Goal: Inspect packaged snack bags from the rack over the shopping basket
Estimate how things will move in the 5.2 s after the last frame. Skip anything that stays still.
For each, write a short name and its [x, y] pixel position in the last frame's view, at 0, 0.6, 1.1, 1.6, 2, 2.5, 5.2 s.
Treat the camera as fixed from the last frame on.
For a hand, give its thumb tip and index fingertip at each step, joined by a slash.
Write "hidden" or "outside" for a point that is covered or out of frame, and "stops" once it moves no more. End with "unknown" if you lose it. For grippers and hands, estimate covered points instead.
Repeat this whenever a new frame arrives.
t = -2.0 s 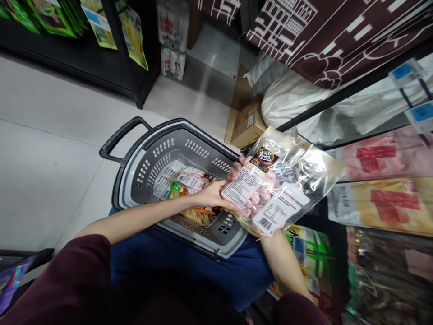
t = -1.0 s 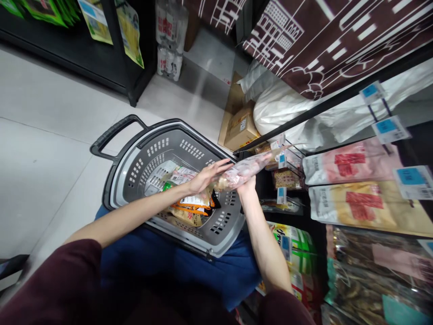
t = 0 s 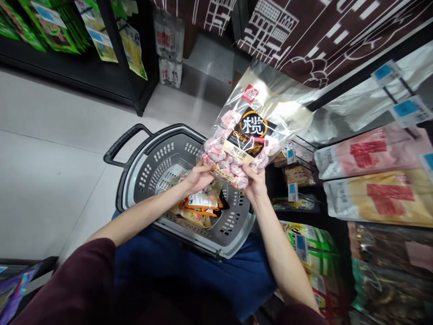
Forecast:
clear bag of pink olive candies: [252, 131] [257, 131] [254, 132] [245, 127] [239, 131] [241, 130] hidden
left hand: [216, 164]/[220, 150] [214, 168]/[217, 149] [212, 163]/[213, 149] [206, 157]/[208, 145] [213, 161]/[213, 151] [212, 164]/[214, 151] unknown
right hand: [242, 166]/[247, 155] [240, 171]/[248, 158] [239, 166]/[246, 156] [236, 159]/[240, 149] [243, 150]/[239, 147] [242, 151]/[239, 148] unknown

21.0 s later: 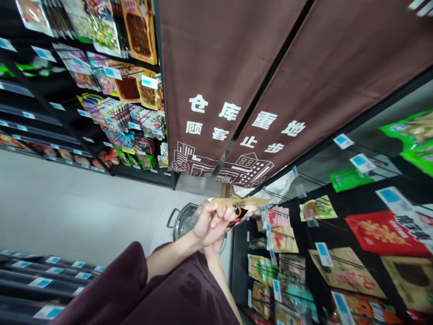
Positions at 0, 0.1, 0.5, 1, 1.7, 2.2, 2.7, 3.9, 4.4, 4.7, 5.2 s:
clear bag of pink olive candies: [235, 210] [233, 212] [226, 223] [223, 213] [219, 216] [216, 215] [212, 215] [232, 221] [229, 218] stops
left hand: [219, 201]/[216, 220] [210, 201]/[208, 220] [198, 218]/[198, 210] [205, 220]/[204, 214] [202, 221]/[200, 217] [200, 222]/[197, 217] [200, 217]/[196, 213] [213, 243]/[214, 232] unknown

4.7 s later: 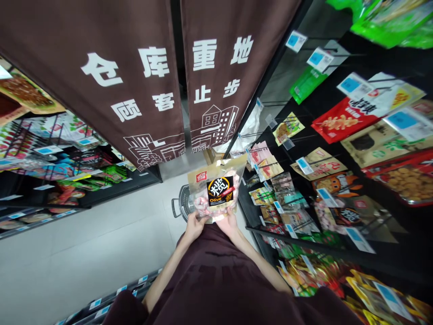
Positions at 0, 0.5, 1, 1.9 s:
clear bag of pink olive candies: [218, 190] [219, 190] [222, 191] [231, 194]
left hand: [209, 216]/[208, 213] [210, 217]/[209, 215] [212, 217]/[211, 214] [219, 225]/[218, 218]
right hand: [224, 205]/[220, 203] [228, 205]/[220, 201] [232, 207]/[224, 206] [236, 210]/[229, 207]

